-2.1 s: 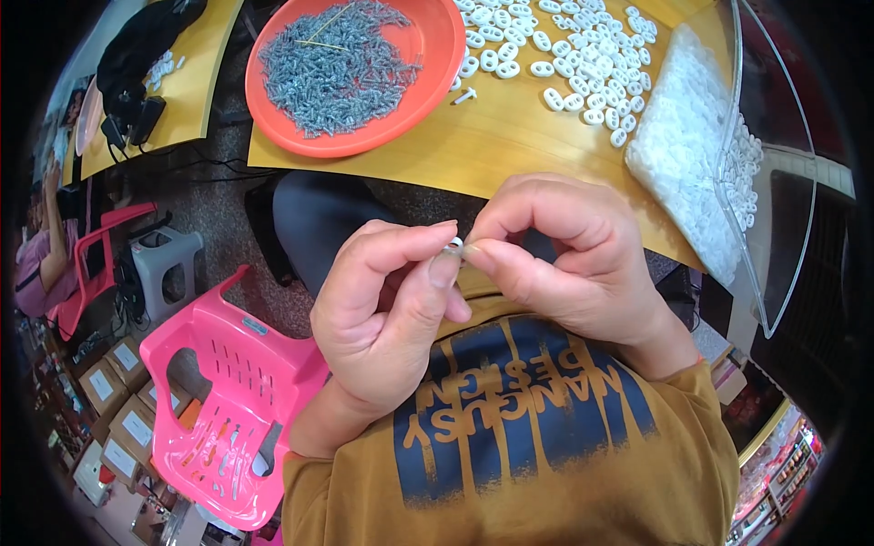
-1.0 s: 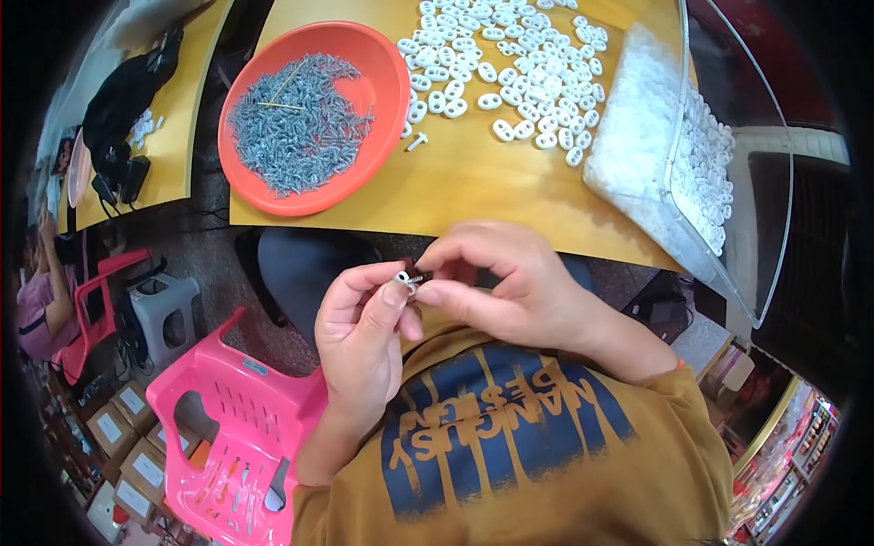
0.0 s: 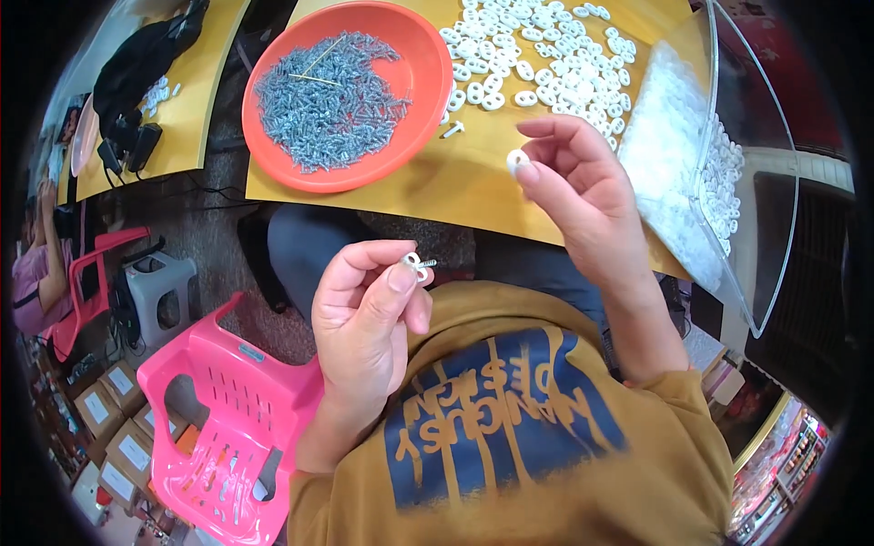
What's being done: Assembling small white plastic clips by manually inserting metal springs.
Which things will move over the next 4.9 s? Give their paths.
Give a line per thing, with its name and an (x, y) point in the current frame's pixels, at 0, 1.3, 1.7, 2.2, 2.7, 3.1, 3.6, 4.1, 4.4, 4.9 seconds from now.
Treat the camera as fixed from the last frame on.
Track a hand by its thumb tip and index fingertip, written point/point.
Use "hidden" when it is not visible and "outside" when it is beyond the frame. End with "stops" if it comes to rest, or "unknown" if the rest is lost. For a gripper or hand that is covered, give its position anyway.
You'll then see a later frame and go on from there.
white two-hole clip insert: (414, 266) (442, 285) (452, 288) (463, 281) (469, 282) (476, 294) (483, 308) (480, 320) (486, 328) (491, 331)
small metal spring: (429, 263) (458, 276) (465, 281) hidden hidden hidden hidden hidden hidden hidden
white oval clip housing: (519, 162) (486, 257) (484, 266) (478, 267) (483, 267) (487, 277) (495, 291) (493, 306) (496, 315) (499, 317)
left hand: (397, 271)/(402, 245) (432, 294)/(418, 264) (442, 295)/(427, 269) (450, 294)/(444, 263) (452, 296)/(444, 249) (459, 307)/(455, 243) (470, 319)/(454, 260) (472, 329)/(453, 268) (471, 340)/(465, 275) (477, 344)/(477, 270)
right hand: (527, 166)/(516, 142) (513, 272)/(478, 227) (504, 283)/(477, 247) (492, 289)/(480, 248) (489, 312)/(472, 248) (493, 310)/(472, 258) (501, 319)/(480, 272) (505, 321)/(488, 288) (512, 339)/(486, 296) (513, 354)/(485, 298)

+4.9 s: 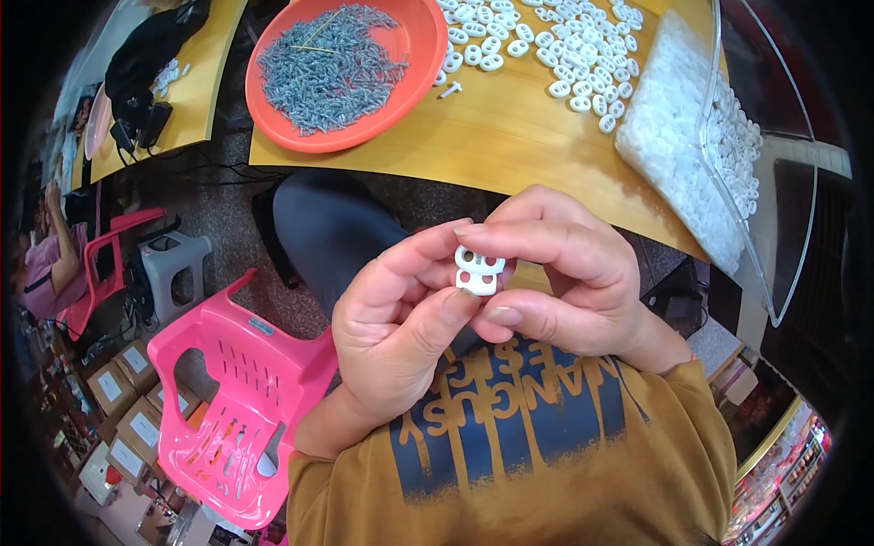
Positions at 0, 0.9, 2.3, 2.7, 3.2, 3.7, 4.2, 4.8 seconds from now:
white two-hole clip insert: (477, 283) (499, 292) (507, 278) (504, 245) (511, 151) hidden hidden hidden
white oval clip housing: (479, 261) (499, 276) (509, 265) (506, 235) (513, 145) hidden hidden hidden
left hand: (460, 295)/(462, 216) (481, 314)/(469, 256) (491, 298)/(487, 248) (487, 263)/(483, 224) (488, 155)/(487, 127) unknown
right hand: (499, 308)/(467, 242) (507, 308)/(481, 254) (516, 286)/(494, 240) (523, 259)/(496, 214) (522, 179)/(521, 104) (489, 146)/(482, 107) (485, 187)/(483, 161) (506, 219)/(524, 197)

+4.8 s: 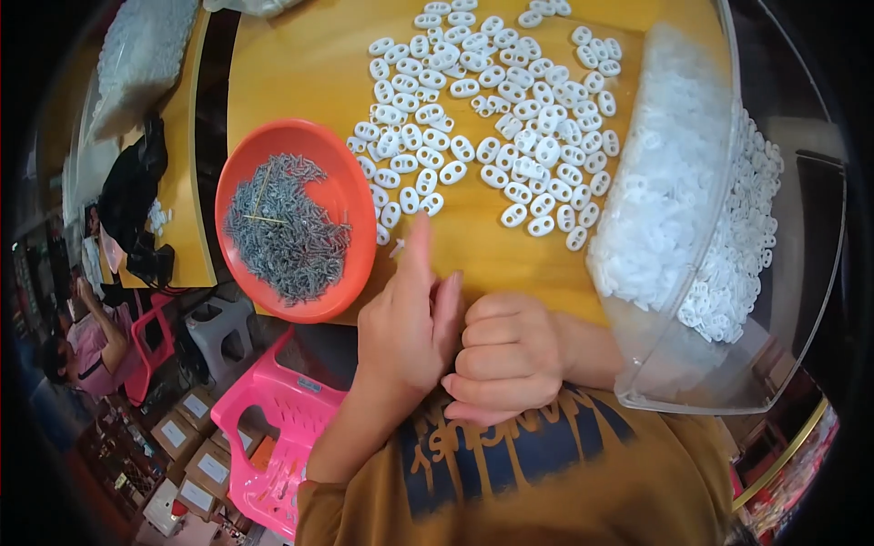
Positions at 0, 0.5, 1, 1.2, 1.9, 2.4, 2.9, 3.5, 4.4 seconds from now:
white two-hole clip insert: hidden hidden hidden hidden hidden (468, 220) (443, 350) (399, 373) (383, 397)
white oval clip housing: hidden hidden hidden hidden hidden (469, 247) (467, 334) (463, 288) (421, 256)
left hand: (451, 282)/(421, 224) (462, 236)/(451, 171) (440, 133)/(438, 115) (442, 129)/(440, 122) (443, 126)/(454, 115) (446, 208)/(457, 177) (431, 353)/(425, 331) (376, 374)/(385, 342) (360, 404)/(369, 383)
right hand: (453, 396)/(466, 378) (456, 402)/(484, 384) (452, 399)/(481, 383) (451, 398)/(483, 382) (440, 384)/(464, 368) (484, 304)/(489, 271) (474, 353)/(465, 334) (469, 295)/(464, 284) (403, 395)/(380, 390)

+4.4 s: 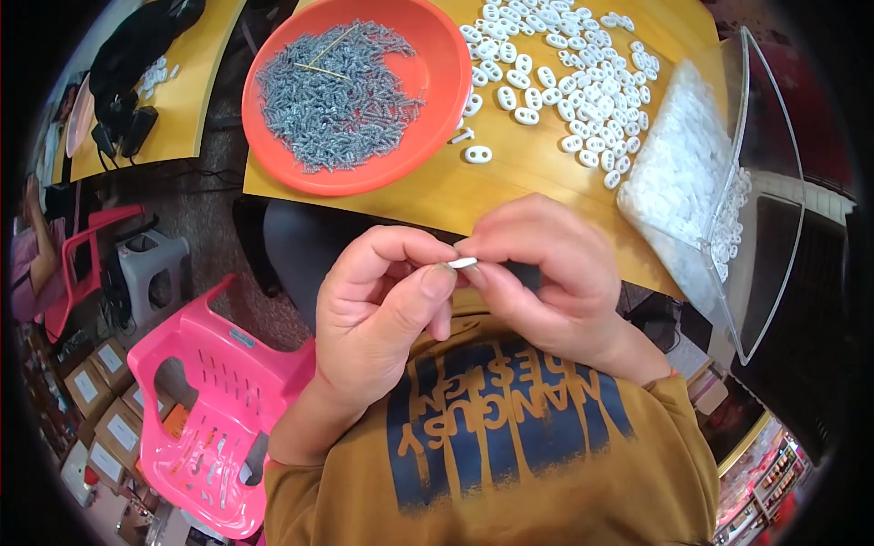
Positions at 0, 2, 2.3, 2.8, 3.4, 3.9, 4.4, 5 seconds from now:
white two-hole clip insert: (462, 262) (351, 221) (351, 225) (347, 229) (354, 231) stops
left hand: (432, 267)/(440, 246) (334, 225)/(351, 208) (334, 227)/(348, 213) (333, 232)/(345, 219) (339, 232)/(353, 221) unknown
right hand: (477, 269)/(472, 244) (412, 87)/(417, 78) (430, 94)/(430, 89) (430, 92)/(438, 93) (422, 100)/(427, 98) (441, 101)/(433, 98) (456, 107)/(440, 99) (431, 91)/(441, 90)

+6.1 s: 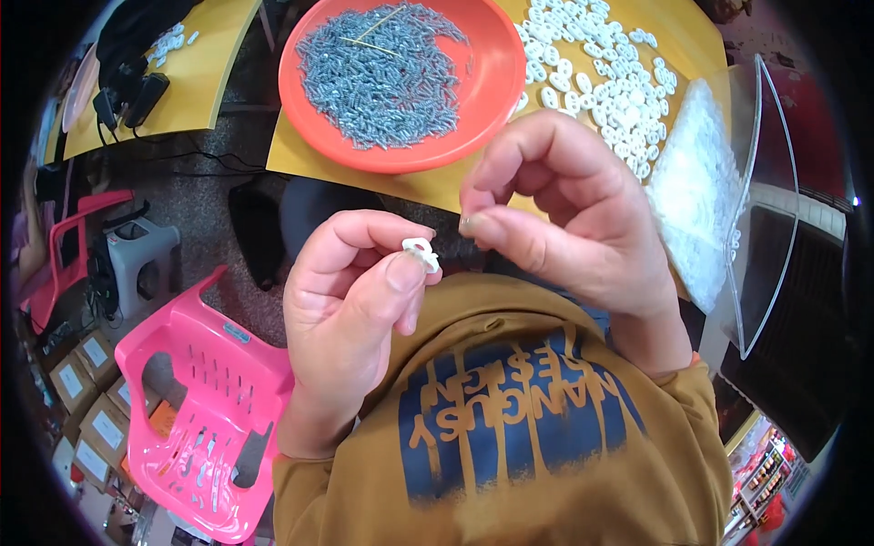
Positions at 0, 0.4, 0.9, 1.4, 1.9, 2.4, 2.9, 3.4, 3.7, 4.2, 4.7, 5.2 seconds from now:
white two-hole clip insert: (421, 254) (479, 306) (487, 326) (507, 342) (509, 346) (506, 345) (515, 350) (519, 350) (517, 342) (516, 331) (502, 287) (489, 255)
small metal spring: (464, 221) (497, 298) (510, 328) (524, 339) (524, 339) (516, 345) (526, 350) (529, 353) (527, 346) (532, 331) (514, 291) (500, 251)
left hand: (405, 256)/(414, 227) (468, 312)/(477, 282) (484, 329)/(479, 313) (493, 340)/(508, 311) (498, 347)/(500, 326) (492, 348)/(499, 331) (500, 353)/(516, 329) (509, 361)/(511, 346) (508, 353)/(508, 334) (503, 338)/(501, 316) (496, 297)/(491, 278) (478, 254)/(473, 236)
right hand: (481, 236)/(488, 177) (515, 303)/(511, 233) (534, 328)/(516, 305) (538, 338)/(537, 339) (534, 341)/(538, 342) (535, 343)/(543, 336) (541, 350)/(545, 345) (538, 356)/(548, 350) (539, 349)/(543, 341) (542, 343)/(542, 329) (533, 299)/(537, 293) (520, 148)/(535, 141)

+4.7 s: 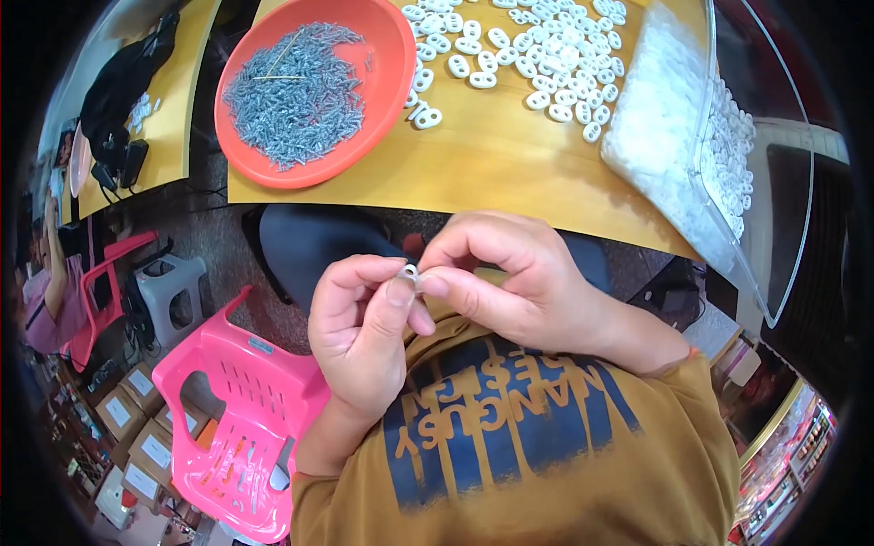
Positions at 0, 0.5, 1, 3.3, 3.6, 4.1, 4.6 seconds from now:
white two-hole clip insert: (408, 276) (404, 245) (400, 232) (413, 274) (421, 278) stops
white oval clip housing: (427, 119) (427, 117) (413, 124) (459, 254) (460, 258) (461, 261) (455, 267)
small metal spring: (418, 278) (417, 238) (412, 227) (433, 269) (440, 273) stops
left hand: (401, 287)/(396, 268) (389, 245)/(386, 228) (385, 234)/(382, 218) (398, 278)/(390, 248) (407, 281)/(398, 252) (408, 282)/(400, 255) (416, 287)/(404, 260)
right hand: (432, 284)/(446, 277) (438, 127)/(449, 115) (433, 124)/(440, 117) (492, 257)/(464, 239) (495, 268)/(466, 242) (489, 276)/(455, 233) (475, 283)/(454, 245)

